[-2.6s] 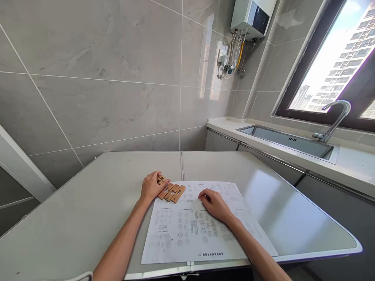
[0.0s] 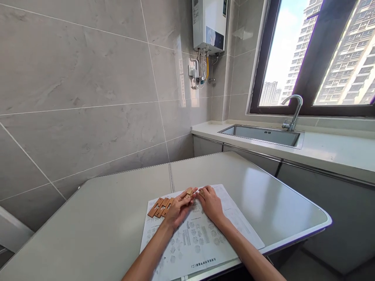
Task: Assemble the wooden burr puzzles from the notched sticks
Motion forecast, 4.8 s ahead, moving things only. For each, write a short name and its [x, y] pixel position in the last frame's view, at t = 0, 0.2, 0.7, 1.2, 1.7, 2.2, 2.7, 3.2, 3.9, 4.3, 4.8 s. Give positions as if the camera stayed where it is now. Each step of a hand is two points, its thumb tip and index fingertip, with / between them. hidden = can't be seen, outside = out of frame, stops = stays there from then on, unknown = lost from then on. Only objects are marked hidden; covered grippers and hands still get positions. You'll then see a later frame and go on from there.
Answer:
notched wooden stick: [189, 194] [188, 193] [185, 194] [181, 194] [183, 196] [184, 196] [183, 196] [183, 195] [186, 198] [189, 200] [190, 204]
notched wooden stick: hidden hidden [203, 194] [195, 191] [200, 194] [198, 188] [194, 190] [194, 197] [194, 199] [192, 199] [194, 201]
notched wooden stick: hidden hidden hidden [206, 194] [196, 201] [196, 201] [197, 202] hidden hidden [203, 208] [205, 212]
left hand: [192, 198]/[193, 189] [193, 198]/[193, 189] [190, 195]/[191, 194] [188, 192]/[190, 194] [189, 192]/[189, 200] [190, 193]/[189, 200] [189, 193]/[189, 200] [190, 193]/[191, 198] [194, 196]/[195, 201] [199, 200]/[198, 205] [202, 203]/[200, 209]

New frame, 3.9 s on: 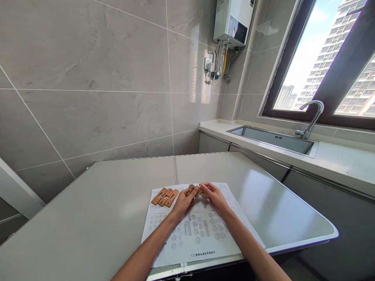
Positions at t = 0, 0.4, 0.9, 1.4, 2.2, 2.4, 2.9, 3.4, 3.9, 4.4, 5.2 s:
notched wooden stick: [190, 190] [193, 192] [194, 195] [193, 190] [194, 190] [194, 190] [196, 192] [196, 191] [197, 190] [199, 192] [211, 181]
notched wooden stick: [198, 191] [196, 192] [198, 194] [200, 193] [199, 193] [198, 191] [199, 193] [199, 193] [199, 192] [200, 192] [211, 181]
notched wooden stick: hidden [206, 201] [208, 205] [204, 185] [201, 188] [199, 188] [199, 189] [199, 189] [200, 189] [201, 190] [211, 181]
left hand: [199, 189]/[199, 194] [203, 193]/[201, 198] [206, 197]/[202, 201] [197, 186]/[197, 195] [198, 188]/[194, 195] [198, 188]/[194, 195] [207, 200]/[198, 184] [205, 200]/[198, 185] [206, 198]/[198, 184] [207, 200]/[201, 185] [201, 193]/[197, 186]
right hand: [202, 185]/[200, 188] [201, 185]/[199, 185] [204, 184]/[203, 188] [211, 179]/[211, 183] [201, 185]/[205, 190] [200, 187]/[204, 192] [202, 185]/[205, 191] [201, 186]/[204, 191] [205, 182]/[203, 186] [203, 183]/[202, 194] [212, 180]/[211, 187]

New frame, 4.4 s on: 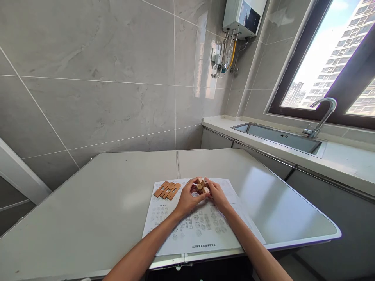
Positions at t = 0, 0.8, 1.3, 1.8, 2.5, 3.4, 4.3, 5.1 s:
flat slotted wooden piece with side notch: [161, 189] [161, 189] [161, 189] [161, 189] [160, 190] [165, 189] [179, 189] [179, 189]
flat slotted wooden piece: [167, 190] [167, 190] [167, 190] [167, 190] [165, 192] [170, 192] [186, 192] [189, 192]
flat slotted wooden piece: [173, 191] [173, 191] [173, 191] [173, 191] [173, 191] [173, 191] [173, 191] [189, 200]
notched wooden stick: [200, 186] [213, 176] [221, 178] stops
notched wooden stick: [202, 187] [213, 176] [221, 178] stops
notched wooden stick: [203, 184] [213, 176] [221, 178] stops
left hand: [209, 194]/[203, 179] [202, 188]/[198, 181] [203, 189]/[200, 184] [203, 189]/[201, 185] [187, 187]/[185, 179] [197, 193]/[190, 182] [177, 178]/[177, 182] [187, 184]/[186, 188]
right hand: [205, 178]/[203, 188] [214, 175]/[212, 182] [220, 176]/[221, 182] unknown

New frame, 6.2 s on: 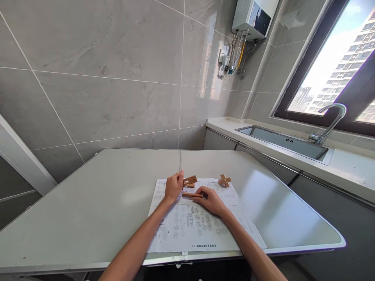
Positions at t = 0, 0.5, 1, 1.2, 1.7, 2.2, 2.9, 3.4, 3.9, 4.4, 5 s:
flat slotted wooden piece: [189, 180] [194, 175] [202, 182] [202, 182] [202, 182] [202, 182] [201, 183] [201, 183] [199, 184] [199, 183] [191, 174]
flat slotted wooden piece: [193, 195] [205, 178] [206, 176] [206, 176] [205, 177] [205, 176] [205, 177] [204, 178] [201, 181] [199, 182] [191, 174]
left hand: [184, 172]/[180, 184] [192, 174]/[193, 181] [201, 182]/[200, 187] [201, 182]/[200, 187] [202, 183]/[200, 188] [201, 183]/[199, 188] [201, 183]/[199, 188] [201, 183]/[198, 188] [200, 183]/[199, 188] [200, 183]/[199, 188] [190, 174]/[191, 180]
right hand: [194, 198]/[197, 198] [207, 180]/[208, 184] [210, 179]/[205, 177] [210, 178]/[204, 177] [210, 178]/[203, 175] [210, 180]/[204, 174] [209, 181]/[204, 175] [207, 182]/[203, 174] [204, 185]/[199, 176] [202, 187]/[196, 177] [206, 184]/[202, 177]

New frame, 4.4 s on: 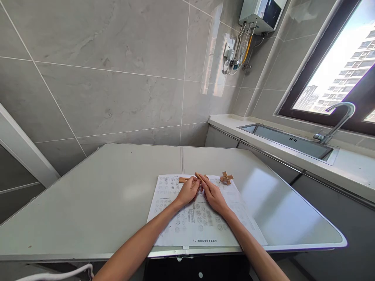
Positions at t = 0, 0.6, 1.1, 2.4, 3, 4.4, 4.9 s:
flat slotted wooden piece with side notch: [185, 180] [185, 180] [193, 182] [213, 176] [210, 183] [208, 174] [208, 175]
flat slotted wooden piece: [201, 180] [193, 171] [184, 169] [193, 172] [192, 173] [199, 176] [198, 176]
flat slotted wooden piece: [200, 178] [193, 171] [184, 168] [193, 170] [192, 170] [197, 173] [197, 173]
left hand: [202, 179]/[200, 184] [192, 171]/[193, 176] [184, 168]/[184, 174] [192, 171]/[193, 176] [193, 172]/[195, 174] [199, 177]/[201, 179] [199, 177]/[201, 180]
right hand: [203, 183]/[198, 173] [208, 181]/[204, 173] [197, 193]/[192, 182] [213, 176]/[212, 178] [211, 176]/[208, 177] [214, 177]/[213, 179] [213, 177]/[212, 179]

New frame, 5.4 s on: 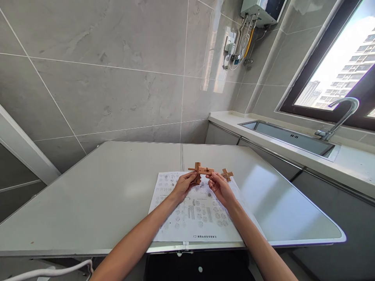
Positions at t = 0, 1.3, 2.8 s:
flat slotted wooden piece: [197, 173] [205, 176] [202, 174]
flat slotted wooden piece: [196, 169] [205, 174] [202, 173]
left hand: [198, 173]/[200, 175] [207, 182]/[207, 189] [197, 170]/[198, 182]
right hand: [212, 173]/[212, 176] [211, 173]/[208, 178] [207, 176]/[206, 183]

